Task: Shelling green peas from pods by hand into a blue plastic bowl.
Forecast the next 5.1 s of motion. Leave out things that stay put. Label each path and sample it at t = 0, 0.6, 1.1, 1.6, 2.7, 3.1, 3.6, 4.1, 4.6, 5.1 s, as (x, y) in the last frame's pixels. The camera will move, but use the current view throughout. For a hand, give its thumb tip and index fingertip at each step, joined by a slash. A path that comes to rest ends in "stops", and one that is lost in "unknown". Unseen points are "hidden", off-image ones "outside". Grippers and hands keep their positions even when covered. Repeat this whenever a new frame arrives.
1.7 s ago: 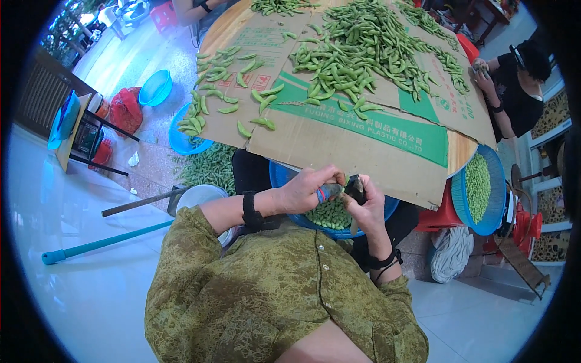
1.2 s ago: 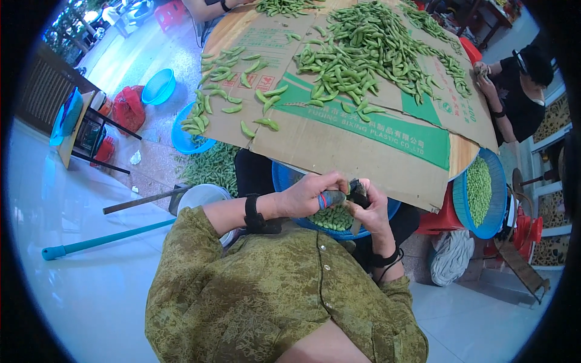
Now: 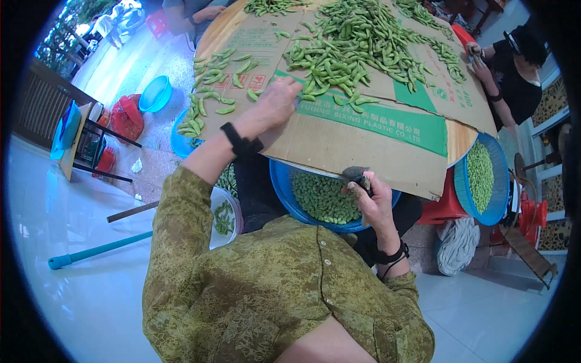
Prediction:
small knife with pale handle: (365, 216) (353, 214) (348, 217) hidden (356, 215) (349, 211) (347, 212) (343, 216) (349, 217) (349, 226)
green pea pod: hidden (348, 150) (348, 163) (345, 173) hidden hidden hidden hidden hidden hidden
green pea pod: hidden hidden hidden hidden hidden hidden hidden (352, 159) (351, 169) (344, 170)
left hand: (295, 102)/(299, 95) (339, 155)/(341, 152) (340, 167)/(344, 164) (339, 167)/(345, 168) (304, 89)/(305, 83) (306, 90)/(317, 88) (329, 124)/(327, 117) (343, 162)/(343, 153) (341, 163)/(339, 154) (326, 172)/(341, 163)
right hand: (352, 185)/(351, 179) (365, 167)/(353, 156) (349, 177)/(348, 157) (346, 183)/(347, 166) (351, 181)/(351, 163) (350, 173)/(344, 157) (357, 167)/(349, 154) (356, 173)/(350, 152) (350, 181)/(348, 160) (351, 176)/(341, 177)

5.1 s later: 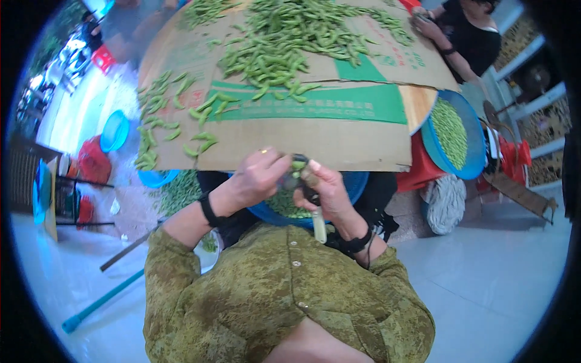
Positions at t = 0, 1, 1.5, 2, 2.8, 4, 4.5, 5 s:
green pea pod: (298, 166) (301, 178) (299, 174) (293, 179) hidden hidden hidden hidden
left hand: (280, 172)/(292, 161) (291, 182)/(291, 179) (289, 177)/(290, 177) (285, 182)/(288, 176) (232, 97)/(230, 94) (296, 167)/(299, 160) (286, 178)/(295, 166) (291, 173)/(296, 170)
right hand: (307, 171)/(297, 174) (313, 178)/(315, 167) (303, 183)/(309, 169) (296, 183)/(303, 169) (326, 168)/(317, 160) (313, 176)/(306, 158) (312, 176)/(300, 164) (309, 180)/(297, 166)

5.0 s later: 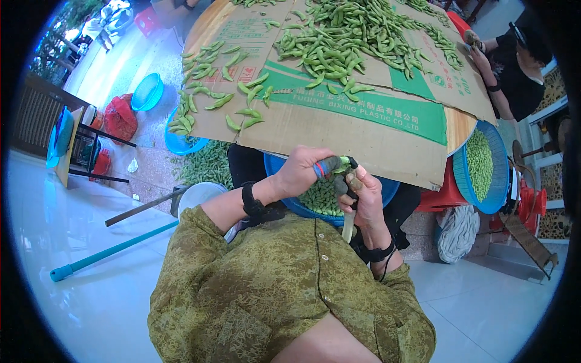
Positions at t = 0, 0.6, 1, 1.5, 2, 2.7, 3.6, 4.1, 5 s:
small knife with pale handle: (350, 221) hidden hidden hidden hidden (350, 207) (347, 214) hidden hidden
green pea pod: (341, 165) (340, 178) (338, 176) (326, 160) (281, 119) stops
green pea pod: hidden hidden hidden hidden hidden (365, 155) (348, 163) (343, 168) (347, 176)
left hand: (333, 167)/(337, 165) (329, 182)/(336, 176) (329, 179)/(333, 177) (310, 171)/(321, 159) (319, 91)/(320, 88) (353, 160)/(357, 152) (338, 160)/(342, 157) (339, 159)/(341, 167) (337, 169)/(341, 168)
right hand: (349, 178)/(339, 162) (346, 180)/(353, 171) (340, 184)/(350, 175) (346, 188)/(353, 175) (356, 188)/(354, 176) (368, 162)/(362, 155) (349, 175)/(347, 155) (344, 174)/(350, 156) (352, 178)/(354, 170)

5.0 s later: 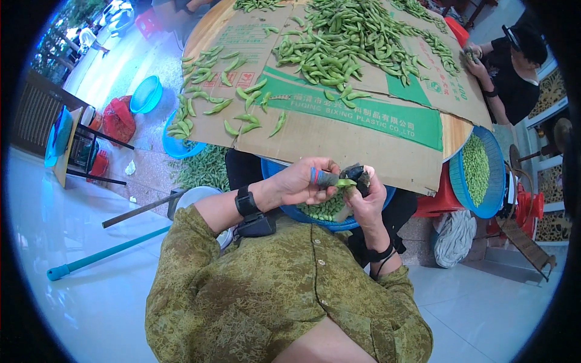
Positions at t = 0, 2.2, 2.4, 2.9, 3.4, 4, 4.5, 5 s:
small knife with pale handle: hidden hidden hidden (356, 224) (347, 223) (342, 224) (345, 225) (349, 228)
bunch of empty pea pods: (182, 121) (187, 109) hidden hidden hidden hidden hidden hidden
green pea pod: hidden hidden hidden hidden (325, 102) (350, 160) (349, 166) (349, 165)
left hand: (334, 176)/(337, 175) (230, 95)/(235, 87) (183, 102)/(185, 98) (330, 66)/(335, 60) (324, 108)/(318, 100) (335, 167)/(336, 159) (332, 171)/(333, 164) (334, 174)/(336, 165)
right hand: (349, 185)/(350, 177) (344, 193)/(350, 188) (346, 198)/(352, 189) (340, 199)/(346, 193) (354, 179)/(344, 167) (355, 176)/(343, 158) (352, 177)/(340, 164) (356, 177)/(341, 162)

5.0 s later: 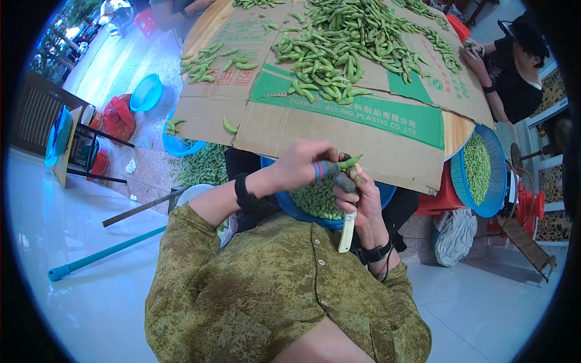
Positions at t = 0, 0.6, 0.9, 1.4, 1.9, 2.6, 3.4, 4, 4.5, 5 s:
small knife with pale handle: (349, 226) (344, 223) (341, 222) hidden hidden hidden (348, 223) (334, 227) (344, 214) (342, 223)
green pea pod: (349, 162) (344, 157) (344, 161) (342, 168) (338, 180) (335, 192) (278, 131) (244, 97) stops
green pea pod: hidden hidden hidden hidden hidden hidden hidden hidden (352, 143) (352, 160)
left hand: (334, 171)/(336, 162) (331, 166)/(332, 160) (331, 154)/(331, 159) (332, 166)/(338, 167) (329, 189)/(332, 182) (323, 200)/(336, 182) (277, 86)/(280, 84) (305, 94)/(310, 91) (342, 150)/(346, 147) (338, 164)/(338, 163)
right hand: (356, 174)/(340, 160) (350, 169)/(338, 152) (349, 171)/(340, 167) (346, 172)/(361, 154) (345, 183)/(348, 169) (346, 193)/(348, 185) (341, 186)/(340, 185) (346, 182)/(329, 182) (361, 167)/(352, 154) (355, 175)/(346, 154)

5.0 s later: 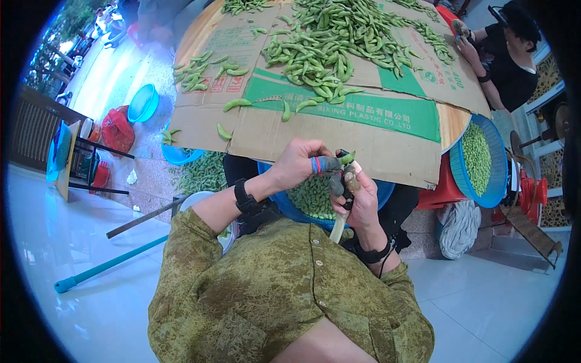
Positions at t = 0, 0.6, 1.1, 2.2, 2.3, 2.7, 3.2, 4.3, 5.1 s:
green pea pod: (346, 159) (342, 165) (341, 163) (334, 173) (333, 179) (289, 151) (238, 120) stops
green pea pod: (286, 112) (286, 112) (286, 112) (286, 112) (286, 112) (286, 112) (313, 138) (337, 172) (335, 177)
left hand: (333, 164)/(333, 163) (326, 162)/(330, 165) (316, 174)/(330, 162) (318, 186)/(330, 175) (315, 191)/(328, 179) (258, 132)/(265, 119) (308, 145)/(315, 137) (326, 169)/(331, 168) (325, 171)/(328, 176)
right hand: (350, 174)/(340, 154) (346, 175)/(335, 161) (349, 171)/(336, 157) (338, 177)/(345, 162) (341, 179)/(345, 165) (339, 190)/(342, 180) (345, 174)/(341, 155) (340, 184)/(334, 166) (341, 183)/(342, 170)

